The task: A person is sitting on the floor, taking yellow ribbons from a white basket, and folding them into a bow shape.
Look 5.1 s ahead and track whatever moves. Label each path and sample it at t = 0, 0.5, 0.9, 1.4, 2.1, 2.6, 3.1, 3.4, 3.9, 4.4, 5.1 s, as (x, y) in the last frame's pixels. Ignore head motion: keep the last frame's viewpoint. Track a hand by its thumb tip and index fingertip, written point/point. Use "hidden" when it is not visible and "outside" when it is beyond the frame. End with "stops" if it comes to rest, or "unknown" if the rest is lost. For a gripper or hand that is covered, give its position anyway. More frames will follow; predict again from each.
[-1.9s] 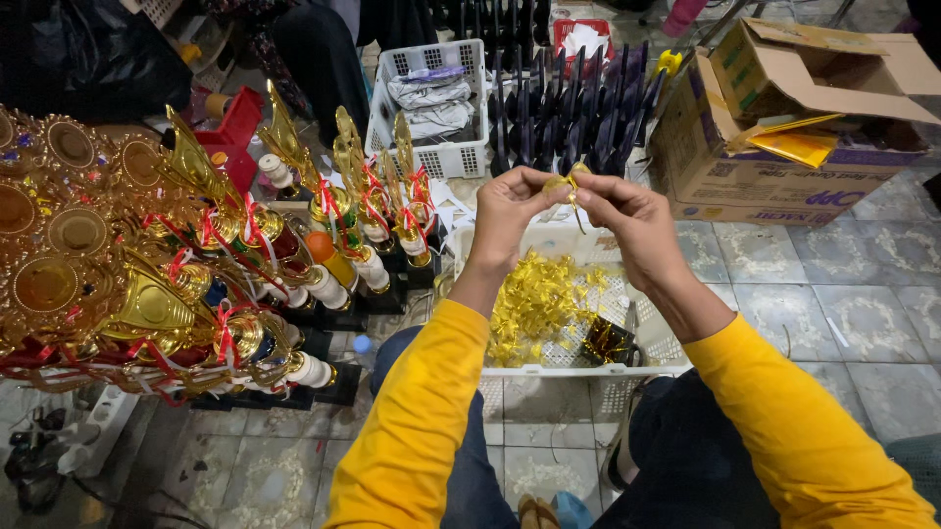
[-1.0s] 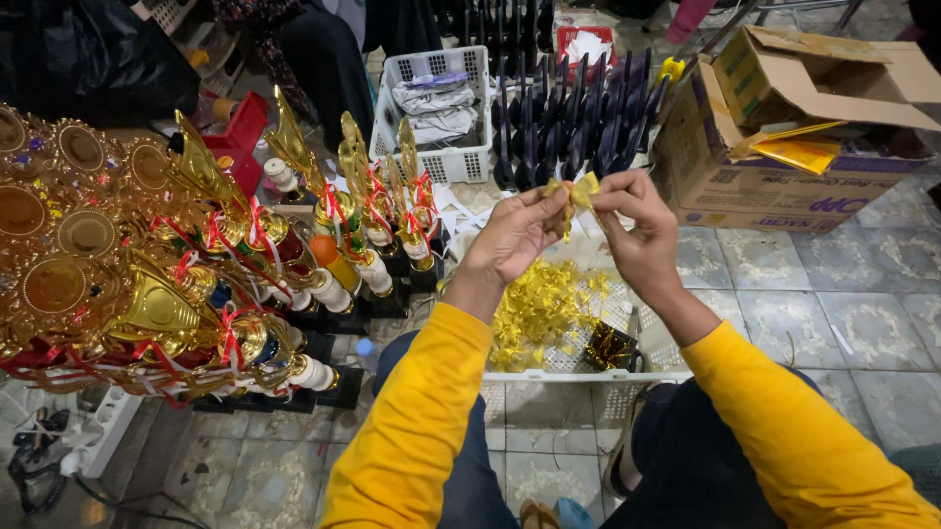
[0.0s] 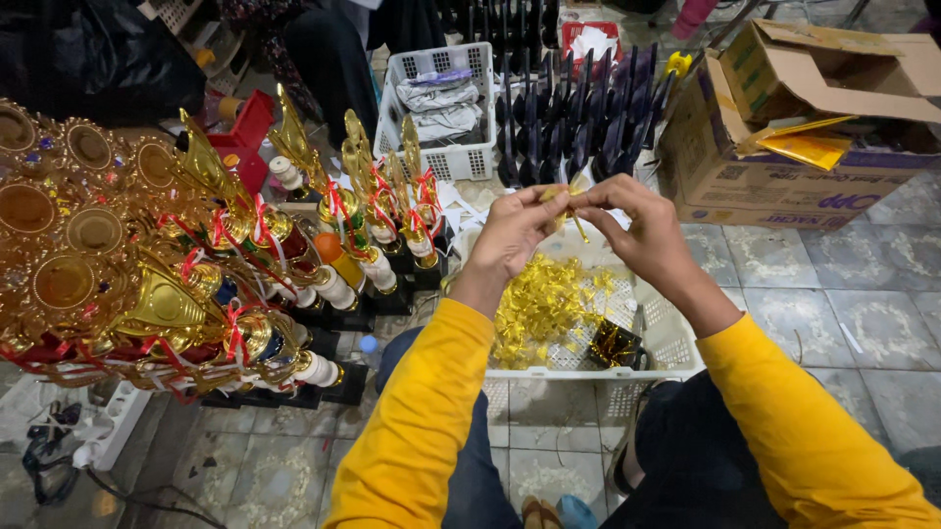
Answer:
gold ribbon bow: (565, 194) (566, 190) (564, 195) (567, 197) (591, 188) (573, 194) hidden hidden hidden hidden hidden
left hand: (571, 205)/(567, 198) (571, 200)/(568, 200) (569, 198)/(567, 202) (566, 201)/(562, 207) (582, 210)/(568, 182) (575, 216)/(575, 203) (535, 236)/(537, 207) (530, 253)/(534, 231) (547, 296)/(544, 283) (547, 287)/(538, 280) (526, 267)/(516, 252)
right hand: (577, 219)/(576, 211) (580, 213)/(579, 204) (584, 213)/(582, 208) (588, 197)/(583, 209) (595, 209)/(595, 214) (589, 209)/(591, 210) (573, 274)/(567, 256) (577, 289)/(572, 277) (529, 365)/(523, 357) (530, 357)/(531, 347) (548, 252)/(543, 239)

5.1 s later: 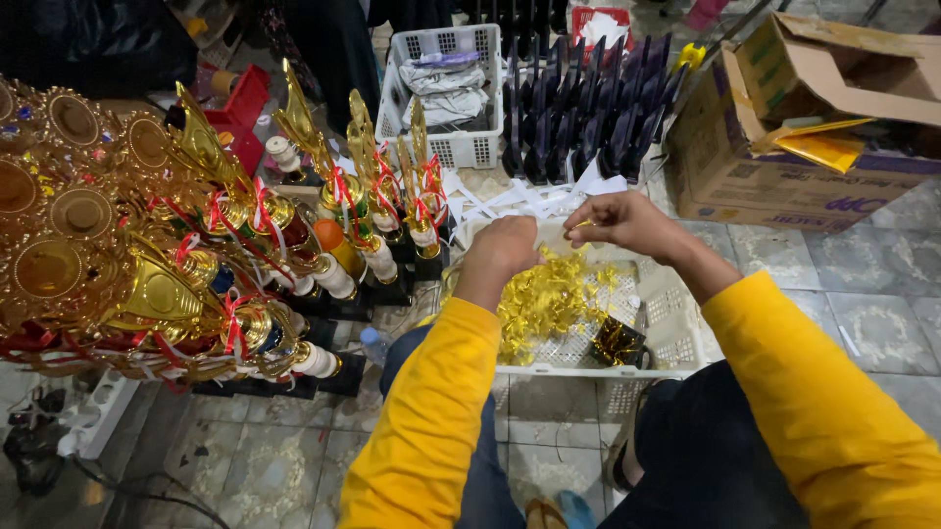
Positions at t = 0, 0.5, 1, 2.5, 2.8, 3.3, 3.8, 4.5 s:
gold ribbon bow: (575, 235) (584, 201) (583, 186) (604, 169) (606, 167) (617, 176) (617, 180) (602, 190)
left hand: (541, 263)/(530, 246) (589, 207)/(584, 212) (558, 193)/(577, 183) (612, 206)/(599, 192) (613, 204)/(602, 195) (620, 213)/(615, 203) (608, 207)/(593, 179) (603, 208)/(595, 197)
right hand: (568, 249)/(562, 235) (605, 198)/(587, 185) (607, 222)/(607, 220) (621, 200)/(633, 161) (622, 200)/(635, 158) (625, 199)/(639, 137) (622, 206)/(638, 152) (637, 269)/(634, 268)

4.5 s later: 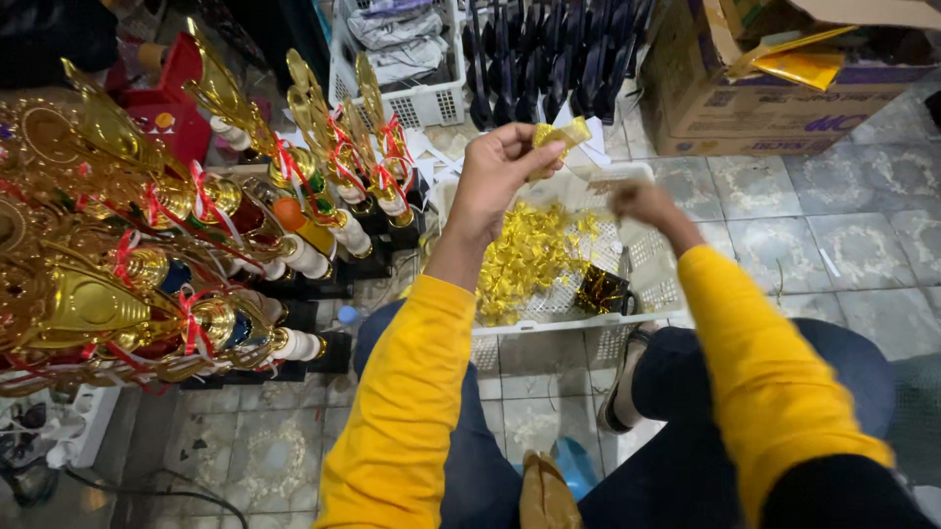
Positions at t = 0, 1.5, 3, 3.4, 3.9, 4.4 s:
gold ribbon bow: (560, 137) (548, 120) (568, 127) (568, 123) (578, 148) (592, 193)
thin gold twist tie: hidden (592, 95) (574, 146) (574, 144) (578, 162) (592, 176)
left hand: (562, 157)/(554, 145) (549, 131)/(546, 126) (577, 150)/(563, 122) (566, 138)/(562, 121) (574, 158)/(577, 153) (594, 207)/(588, 203)
right hand: (612, 217)/(608, 216) (599, 136)/(606, 86) (576, 175)/(575, 130) (583, 168)/(587, 148) (611, 162)/(601, 164) (602, 170)/(609, 138)

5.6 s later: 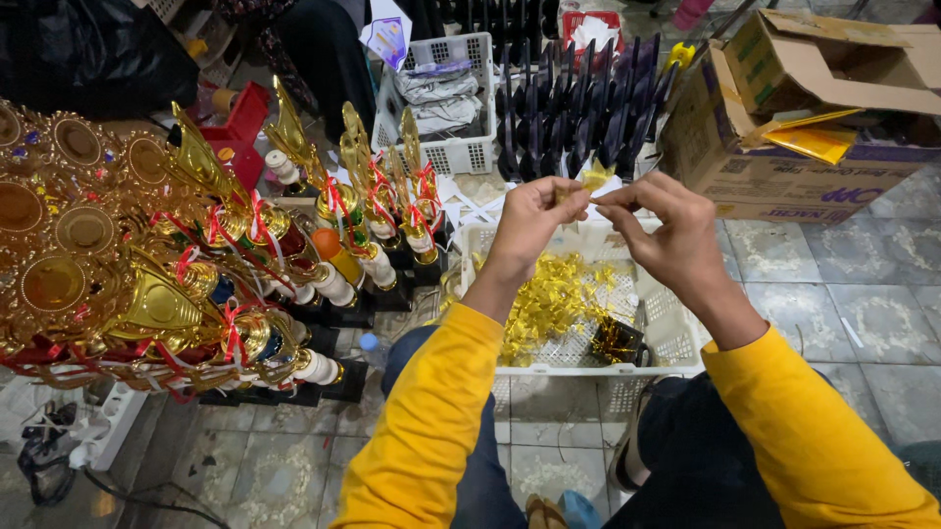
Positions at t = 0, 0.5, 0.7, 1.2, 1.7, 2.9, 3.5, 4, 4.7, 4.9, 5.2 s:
gold ribbon bow: (591, 182) (579, 190) (578, 199) (597, 184) (602, 191) hidden hidden hidden hidden hidden hidden
left hand: (591, 204)/(588, 196) (581, 195)/(581, 201) (580, 202)/(579, 209) (598, 208)/(595, 196) (599, 207)/(601, 202) (548, 282)/(565, 250) (556, 341)/(562, 328) (553, 356)/(557, 337) unknown
right hand: (603, 210)/(602, 211) (596, 210)/(599, 204) (599, 201)/(594, 210) (605, 203)/(602, 207) (613, 208)/(618, 209) (606, 276)/(595, 271) (586, 288)/(585, 282) (598, 273)/(592, 269) (589, 288)/(581, 278) (590, 283)/(585, 273) (591, 291)/(589, 287)

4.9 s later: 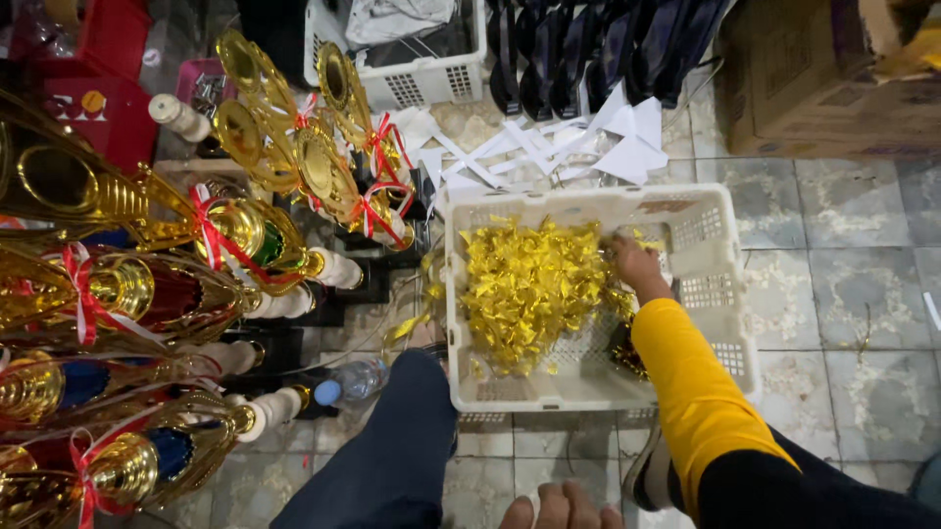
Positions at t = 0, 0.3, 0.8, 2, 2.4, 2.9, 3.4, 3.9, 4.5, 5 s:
gold ribbon bow: (641, 242) (645, 257) (661, 309) (711, 427) (713, 390) (715, 392) (707, 399) (713, 433) (725, 423) (667, 377)
left hand: outside/(600, 523) outside/(598, 490) (612, 425)/(621, 375) (722, 466)/(699, 417) (712, 462)/(676, 383) (732, 473)/(700, 415) (736, 486)/(705, 419) (714, 457)/(701, 407) (702, 450)/(643, 334) (668, 423)/(643, 373)
right hand: (611, 267)/(604, 249) (613, 282)/(610, 274) (683, 333)/(648, 292) (722, 452)/(740, 380) (712, 453)/(751, 322) (715, 448)/(760, 307) (727, 475)/(798, 329) (751, 519)/(821, 426) outside/(819, 460) (714, 374)/(719, 283)

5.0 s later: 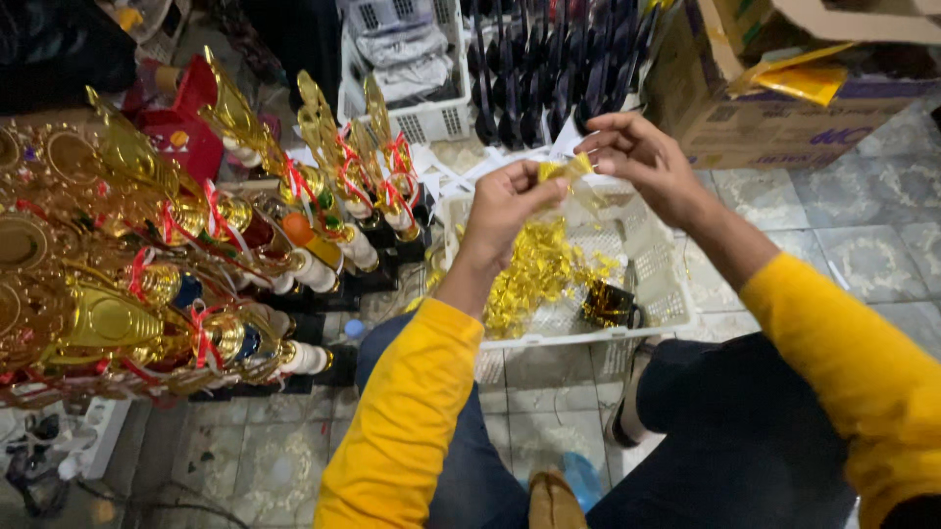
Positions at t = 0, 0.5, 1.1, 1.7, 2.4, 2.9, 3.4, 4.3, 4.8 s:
gold ribbon bow: (566, 170) (544, 159) (557, 165) (541, 158) (564, 165) (564, 165) (557, 161) (574, 165) (590, 189)
thin gold twist tie: hidden hidden hidden (577, 115) (593, 188) (566, 154) (570, 179) (571, 180) (594, 181)
left hand: (568, 189)/(558, 181) (547, 175)/(540, 166) (564, 183)/(552, 178) (547, 170)/(540, 161) (558, 175)/(568, 181) (565, 172)/(566, 175) (569, 175)/(556, 170) (562, 177)/(565, 165) (588, 203)/(592, 196)
right hand: (595, 179)/(593, 134) (606, 320)/(613, 308) (576, 291)/(574, 280) (581, 145)/(588, 121) (588, 177)/(597, 151) (589, 180)/(592, 164) (566, 185)/(575, 169) (577, 194)/(582, 182) (603, 189)/(607, 172)

